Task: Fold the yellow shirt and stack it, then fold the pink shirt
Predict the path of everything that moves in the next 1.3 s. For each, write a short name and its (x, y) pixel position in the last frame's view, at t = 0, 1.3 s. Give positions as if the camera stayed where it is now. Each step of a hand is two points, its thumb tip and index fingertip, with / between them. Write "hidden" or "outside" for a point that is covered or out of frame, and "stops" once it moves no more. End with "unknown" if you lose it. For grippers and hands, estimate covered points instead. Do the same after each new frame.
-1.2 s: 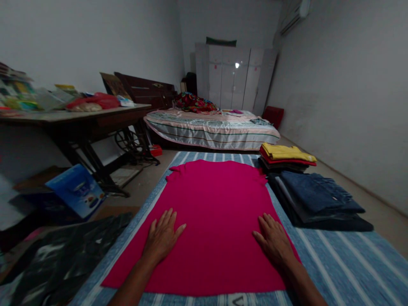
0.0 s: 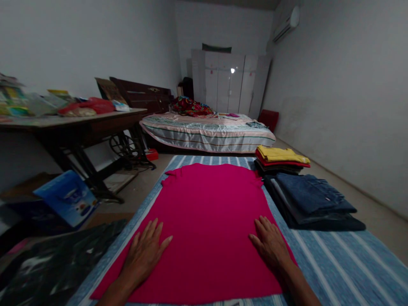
left hand: (166, 243)/(162, 227) (152, 256)/(156, 240)

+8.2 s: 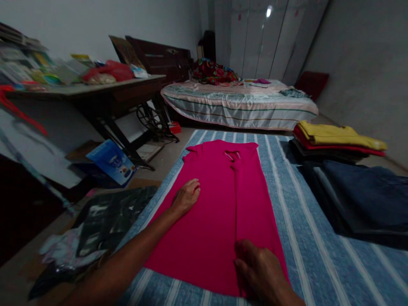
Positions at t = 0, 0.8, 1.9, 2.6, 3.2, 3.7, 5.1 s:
left hand: (199, 189)/(202, 188) (196, 198)/(199, 193) (237, 276)/(246, 267) (243, 268)/(250, 267) (237, 264)/(244, 269) (240, 262)/(244, 265) (247, 291)/(254, 287)

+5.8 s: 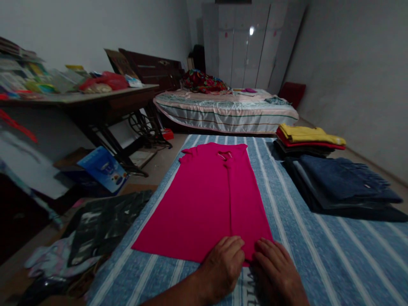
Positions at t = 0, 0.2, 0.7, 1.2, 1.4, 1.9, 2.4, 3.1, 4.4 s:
left hand: (238, 264)/(245, 260) (238, 264)/(245, 261) (236, 264)/(243, 261) (234, 246)/(236, 252) (228, 204)/(228, 207) (235, 174)/(231, 176) (233, 175)/(233, 176) (227, 175)/(229, 174) (251, 217)/(247, 201)
right hand: (262, 263)/(255, 258) (252, 261)/(246, 256) (249, 263)/(243, 257) (245, 258)/(237, 254) (243, 255)/(236, 252) (243, 251)/(236, 249) (242, 256)/(235, 251) (239, 258)/(231, 251) (260, 245)/(255, 241)

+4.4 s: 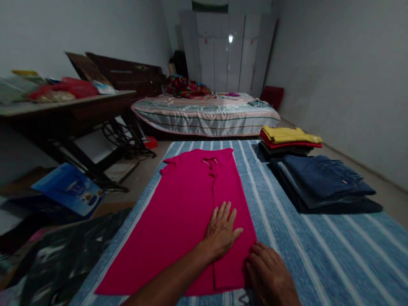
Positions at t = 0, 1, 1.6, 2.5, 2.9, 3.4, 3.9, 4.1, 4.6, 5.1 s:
pink shirt: (190, 212) (196, 194) (194, 191) (197, 186) stops
left hand: (241, 230)/(236, 211) (210, 174)/(208, 177) (211, 171)/(211, 171) (237, 176)/(238, 170) (234, 174)/(234, 169) (223, 163)/(227, 167) (224, 165)/(227, 169) (226, 167)/(228, 169) (228, 167)/(230, 169) (230, 170)/(231, 172)
right hand: (252, 263)/(247, 259) (223, 195)/(220, 192) (224, 195)/(220, 192) (225, 193)/(228, 185) (226, 195)/(227, 187) (221, 186)/(226, 176) (228, 180)/(229, 178) (235, 174)/(237, 176) stops

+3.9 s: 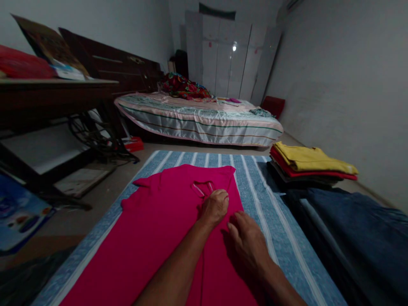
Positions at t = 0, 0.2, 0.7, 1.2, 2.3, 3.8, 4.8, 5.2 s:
pink shirt: (178, 231) (179, 230) (181, 228) (180, 228) (180, 230) (191, 221) (190, 224) (190, 225)
left hand: (226, 197)/(230, 201) (229, 200)/(232, 203) (232, 201)/(235, 204) (234, 206)/(236, 208) (235, 206)/(235, 209) (239, 204)/(240, 208) (235, 210)/(239, 213) (239, 211)/(239, 216)
right hand: (232, 225)/(233, 218) (242, 213)/(244, 214) (240, 213)/(242, 218) (239, 214)/(241, 217) (237, 214)/(242, 221) (245, 234)/(247, 238) (244, 228)/(245, 233) (245, 229)/(249, 236)

